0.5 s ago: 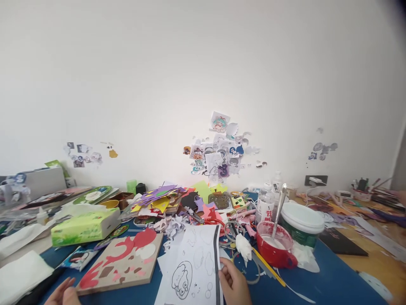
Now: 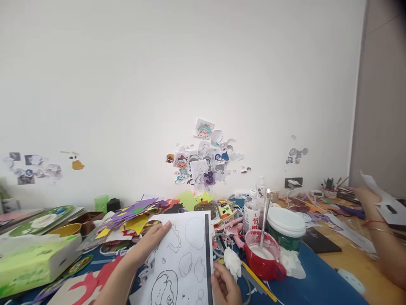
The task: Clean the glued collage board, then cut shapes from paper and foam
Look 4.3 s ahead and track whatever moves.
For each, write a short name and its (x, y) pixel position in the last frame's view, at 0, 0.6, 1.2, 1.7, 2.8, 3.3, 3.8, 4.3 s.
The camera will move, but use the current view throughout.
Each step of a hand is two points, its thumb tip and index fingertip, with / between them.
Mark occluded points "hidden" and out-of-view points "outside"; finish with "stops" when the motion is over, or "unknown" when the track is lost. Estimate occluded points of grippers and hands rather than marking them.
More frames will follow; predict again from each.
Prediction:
white paper sheet with outline drawings: (180, 261) (170, 238) (175, 244) hidden (173, 243) (172, 244) (174, 243) (175, 246)
crumpled white tissue wad: (232, 263) (231, 261) (270, 256) (295, 263) (302, 265) (326, 224) hidden hidden
crumpled white wipe: (291, 263) (291, 263) (291, 263) (291, 263) (291, 263) (291, 263) (289, 258) (317, 232)
left hand: (174, 226)/(171, 235) (160, 218)/(158, 227) (163, 221)/(162, 230) unknown
right hand: (213, 272)/(209, 265) (235, 275)/(232, 266) (279, 270)/(280, 267) (301, 278)/(299, 274) (313, 276)/(312, 280) (328, 237)/(328, 232) (294, 262)/(295, 258) (318, 239)/(328, 233)

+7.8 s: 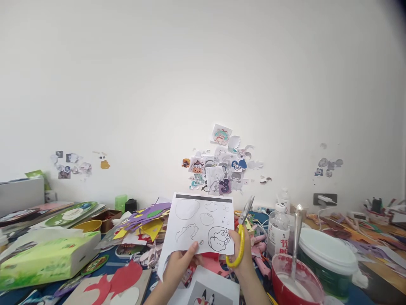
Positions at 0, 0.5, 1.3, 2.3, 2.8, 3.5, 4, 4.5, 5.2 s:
white paper sheet with outline drawings: (199, 226) (199, 228) (203, 224) (211, 260) (166, 205) (172, 206) (171, 205) (170, 204) (174, 211)
scissors with yellow and red handles: (240, 232) (240, 234) hidden (241, 232) (234, 237) (204, 262) (206, 255) (206, 253) (203, 258)
left hand: (197, 239)/(200, 262) (178, 227)/(175, 222) (193, 235)/(183, 223) (196, 251)/(196, 254) (159, 224)/(157, 225) (165, 224)/(163, 227) (167, 225)/(166, 226) (167, 228)/(166, 225) (170, 227)/(168, 223)

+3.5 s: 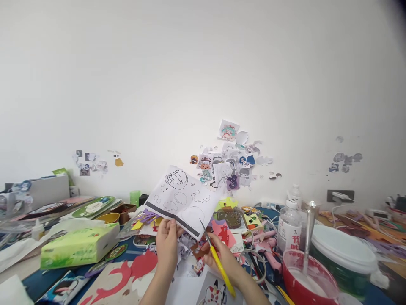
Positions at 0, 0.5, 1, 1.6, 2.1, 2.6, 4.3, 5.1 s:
scissors with yellow and red handles: (214, 253) (217, 247) (216, 245) (214, 249) (216, 246) (219, 244) (219, 243) (215, 246)
left hand: (177, 217)/(175, 220) (179, 218)/(178, 219) (180, 220)/(178, 217) (182, 219)/(180, 216) (189, 221)/(186, 221) (194, 221)/(190, 224) (192, 221)/(190, 220) (194, 220)/(189, 217)
right hand: (202, 260)/(204, 236) (208, 245)/(204, 236) (209, 243)/(205, 237) (202, 252)/(202, 240) (207, 243)/(201, 237) (211, 240)/(210, 231) (212, 239)/(207, 232) (204, 250)/(204, 240)

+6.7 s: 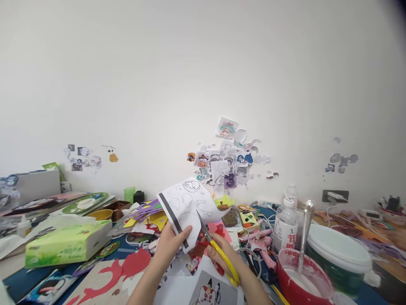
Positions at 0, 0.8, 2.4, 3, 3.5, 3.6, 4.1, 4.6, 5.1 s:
white paper sheet with outline drawings: (189, 208) (194, 212) (198, 220) (197, 221) (199, 219) (200, 220) (199, 222) (202, 222) (203, 219)
left hand: (191, 225)/(186, 216) (192, 229)/(188, 215) (186, 217)/(185, 209) (183, 217)/(181, 207) (187, 221)/(185, 205) (187, 221)/(185, 206) (188, 220)/(184, 205) (191, 218)/(189, 217) (192, 219)/(192, 219)
right hand: (206, 249)/(201, 244) (206, 246)/(200, 243) (203, 252)/(200, 240) (201, 257)/(200, 249) (201, 258)/(199, 240) (201, 259)/(199, 242) (201, 256)/(200, 242) (202, 249)/(202, 239) (202, 250)/(202, 241)

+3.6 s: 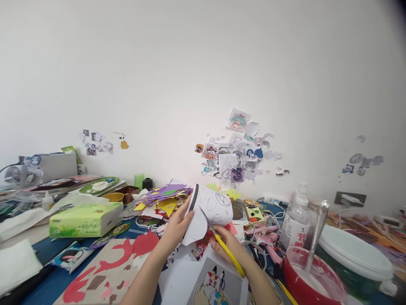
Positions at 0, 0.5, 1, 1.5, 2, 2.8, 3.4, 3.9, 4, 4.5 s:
white paper sheet with outline drawings: (207, 209) (207, 212) (210, 212) (211, 209) (211, 208) (212, 211) (212, 211) (211, 211) (213, 209) (218, 206)
scissors with yellow and red handles: (218, 237) (218, 235) (219, 233) (220, 234) (220, 235) (218, 235) (216, 235) (219, 231) stops
left hand: (195, 209)/(193, 195) (196, 209)/(192, 193) (200, 207)/(197, 205) (200, 208)/(200, 207) (200, 207)/(200, 210) (198, 209)/(195, 216) unknown
right hand: (209, 246)/(205, 230) (209, 244)/(207, 230) (210, 238)/(209, 228) (210, 238)/(209, 229) (212, 235)/(208, 229) (208, 243)/(205, 227) (206, 241)/(208, 225) (209, 233)/(210, 223) (211, 230)/(211, 223) (215, 230)/(210, 221)

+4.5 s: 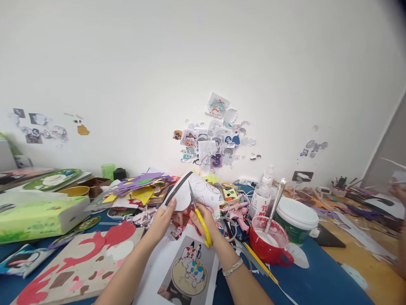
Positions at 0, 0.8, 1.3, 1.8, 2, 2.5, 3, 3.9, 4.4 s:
left hand: (179, 198)/(185, 214) (177, 198)/(180, 218) (179, 199)/(179, 217) (179, 199)/(181, 209) (179, 198)/(178, 211) (181, 199)/(178, 216) (183, 201)/(178, 222) (173, 195)/(166, 209) (173, 195)/(167, 207)

